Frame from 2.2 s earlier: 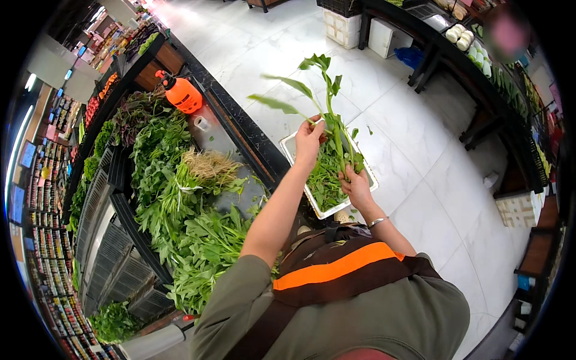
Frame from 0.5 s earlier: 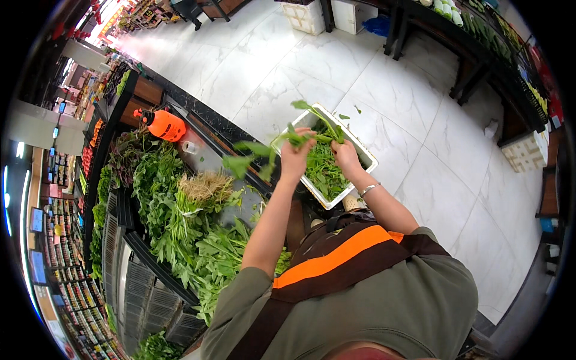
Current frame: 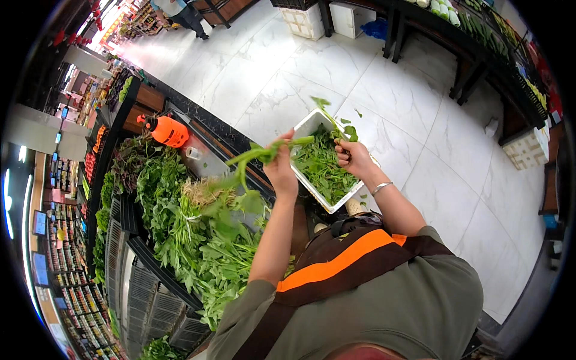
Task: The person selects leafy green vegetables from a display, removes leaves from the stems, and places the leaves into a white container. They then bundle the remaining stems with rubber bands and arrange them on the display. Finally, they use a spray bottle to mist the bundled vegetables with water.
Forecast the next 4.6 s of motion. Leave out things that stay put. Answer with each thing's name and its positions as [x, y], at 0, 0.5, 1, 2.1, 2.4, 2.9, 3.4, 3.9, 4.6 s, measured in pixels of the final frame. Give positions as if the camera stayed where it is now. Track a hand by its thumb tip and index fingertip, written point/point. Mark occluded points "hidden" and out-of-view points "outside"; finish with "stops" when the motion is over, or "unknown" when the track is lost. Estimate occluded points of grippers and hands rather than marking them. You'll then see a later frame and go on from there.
leafy water spinach stalk: [261, 153] [291, 123] [260, 130] [260, 158] [260, 159] [247, 195] hidden hidden hidden
bunch of trimmed water spinach: [236, 252] [236, 252] [236, 252] [236, 252] [236, 252] [236, 252] [236, 252] [239, 262] [247, 256]
left hand: [284, 144]/[286, 137] [307, 131]/[310, 123] [275, 132]/[276, 130] [287, 159]/[283, 157] [284, 161]/[283, 158] [253, 191]/[258, 182] [239, 278]/[239, 278] [271, 251]/[267, 279] [274, 247]/[272, 272]
right hand: [340, 140]/[336, 142] [333, 146]/[321, 157] [332, 162]/[333, 157] [285, 150]/[284, 152] [285, 148]/[286, 148] [283, 185]/[286, 186] [272, 251]/[276, 249] [285, 257]/[283, 251] [279, 243]/[280, 237]

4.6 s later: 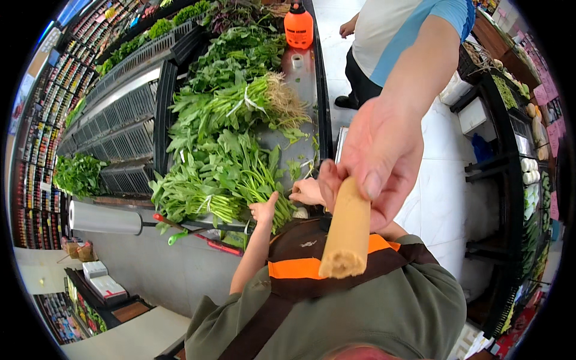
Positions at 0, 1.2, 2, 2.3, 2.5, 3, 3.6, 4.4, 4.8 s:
bunch of trimmed water spinach: [259, 178] [262, 178] [235, 180] stops
white tie strip: [303, 171] [297, 187] [302, 171] [298, 175] [294, 171] [278, 160] [255, 200] [262, 193] [272, 194]
left hand: [278, 193]/[250, 206] [261, 195]/[239, 209] [251, 221]/[247, 222] [249, 219]/[251, 222] [247, 215]/[250, 220] [247, 198]/[245, 195] [251, 187]/[259, 190] [244, 201]/[250, 198] [252, 208]/[260, 205]
right hand: [293, 197]/[298, 194] [300, 190]/[303, 189] [316, 160]/[323, 160] [315, 151]/[316, 154] [310, 148]/[310, 152] [270, 166]/[271, 166] [268, 203]/[264, 192] [276, 182]/[271, 186] [288, 176]/[283, 179]

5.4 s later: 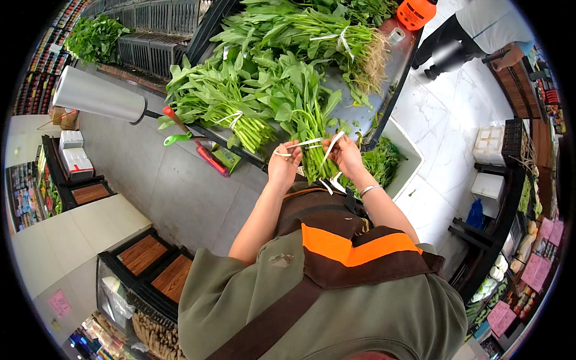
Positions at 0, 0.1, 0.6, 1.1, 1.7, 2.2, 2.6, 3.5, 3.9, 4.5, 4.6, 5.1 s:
bunch of trimmed water spinach: [306, 117] [306, 117] [306, 117] [306, 117] [306, 117] [306, 117] [306, 117] [306, 117] [306, 117] [313, 114] [314, 113] [333, 89]
white tie strip: [311, 142] [311, 141] [314, 143] [314, 143] [314, 142] [313, 143] [328, 148] [317, 144] [316, 143] [317, 145] [316, 145] [327, 101]
left hand: [280, 143]/[291, 143] [279, 140]/[289, 139] [297, 149]/[294, 152] [302, 146]/[297, 152] [290, 146]/[291, 149] [281, 150]/[290, 149] [326, 140]/[334, 139] [295, 155]/[290, 155] [288, 153]/[287, 158] [298, 148]/[300, 152] [299, 147]/[301, 151] [317, 116]/[316, 121]
right hand: [338, 134]/[332, 137] [338, 134]/[333, 137] [338, 130]/[333, 135] [338, 129]/[332, 136] [338, 130]/[332, 136] [339, 130]/[332, 136] [335, 132]/[329, 136] [339, 129]/[332, 135] [346, 125]/[338, 130] [330, 134]/[327, 140] [330, 134]/[327, 141] [340, 146]/[332, 149]

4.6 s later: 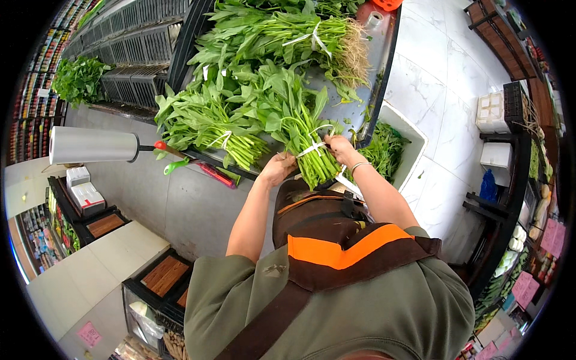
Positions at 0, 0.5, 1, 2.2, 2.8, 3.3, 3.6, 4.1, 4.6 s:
bunch of trimmed water spinach: [296, 124] [297, 99] [309, 112] [296, 114] [301, 111] [299, 111] [303, 113] [306, 116] [309, 113]
white tie strip: [311, 148] [312, 105] [336, 134] [315, 139] [321, 141] [320, 143] [320, 142] [321, 139] [328, 138]
left hand: [294, 155]/[297, 158] [304, 122]/[304, 128] [327, 138]/[327, 144] [314, 146]/[310, 141] [317, 148]/[314, 143] [316, 153]/[312, 149] [316, 156]/[309, 150] [312, 145]/[307, 142] [311, 145]/[306, 148]
right hand: [324, 135]/[322, 142] [334, 147]/[327, 151] [329, 154]/[333, 157] [321, 137]/[324, 139] [323, 141]/[324, 144] [322, 143]/[322, 145] [322, 143]/[322, 144] [324, 140]/[324, 140] [342, 130]/[345, 131]

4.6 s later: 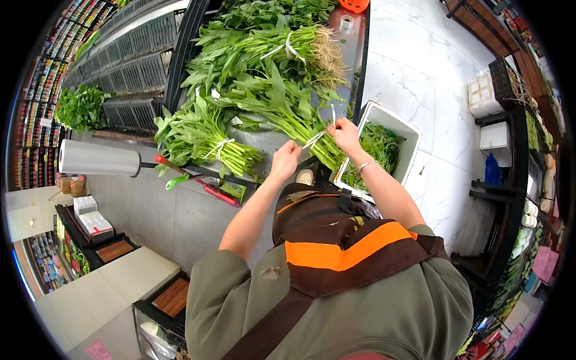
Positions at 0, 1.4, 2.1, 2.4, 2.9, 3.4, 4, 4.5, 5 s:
left hand: [299, 148]/[295, 151] [310, 124]/[315, 130] [307, 140]/[305, 136] [306, 144]/[308, 141] [306, 140]/[303, 140] [311, 144]/[305, 144] [303, 142]/[298, 136] [294, 140]/[276, 135] [308, 139]/[302, 136]
right hand: [326, 130]/[331, 131] [314, 144]/[316, 143] [311, 135]/[314, 139] [312, 135]/[317, 127] [309, 150]/[314, 143] [312, 150]/[314, 145] [318, 151]/[323, 149] [323, 148]/[329, 142] [319, 161]/[324, 142]

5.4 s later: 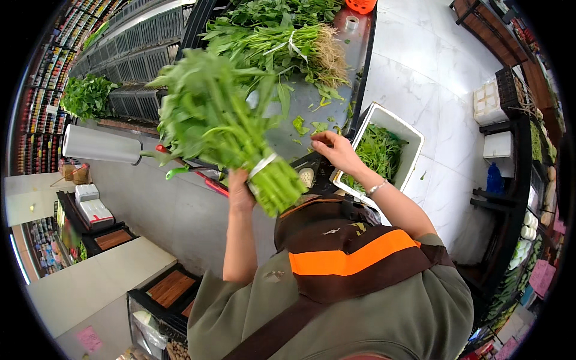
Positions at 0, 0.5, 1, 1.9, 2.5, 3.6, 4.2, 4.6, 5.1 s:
bunch of trimmed water spinach: [230, 135] [151, 183] [146, 151] [182, 100] [181, 106] [234, 85] [233, 90] stops
white tie strip: [262, 166] [190, 203] [176, 166] [200, 112] [197, 117] [260, 91] [256, 95] stops
loose green leaf scraps: [304, 126] [304, 126] [304, 126] [304, 126] [304, 126] [322, 113] [326, 130] [320, 130] [318, 128]
left hand: [245, 167]/[245, 152] [167, 217]/[171, 194] [151, 184]/[161, 165] [179, 122]/[192, 114] [178, 128]/[195, 122] [256, 86]/[254, 95] [267, 175]/[260, 169] [261, 168]/[258, 168] [321, 138]/[315, 132]
right hand: [314, 147]/[314, 139] [270, 142]/[263, 127] [247, 136]/[238, 131] [287, 104]/[296, 100] [264, 85]/[265, 87] [319, 133]/[331, 119] [334, 127]/[346, 112] [322, 133]/[330, 124] [328, 136]/[323, 130]

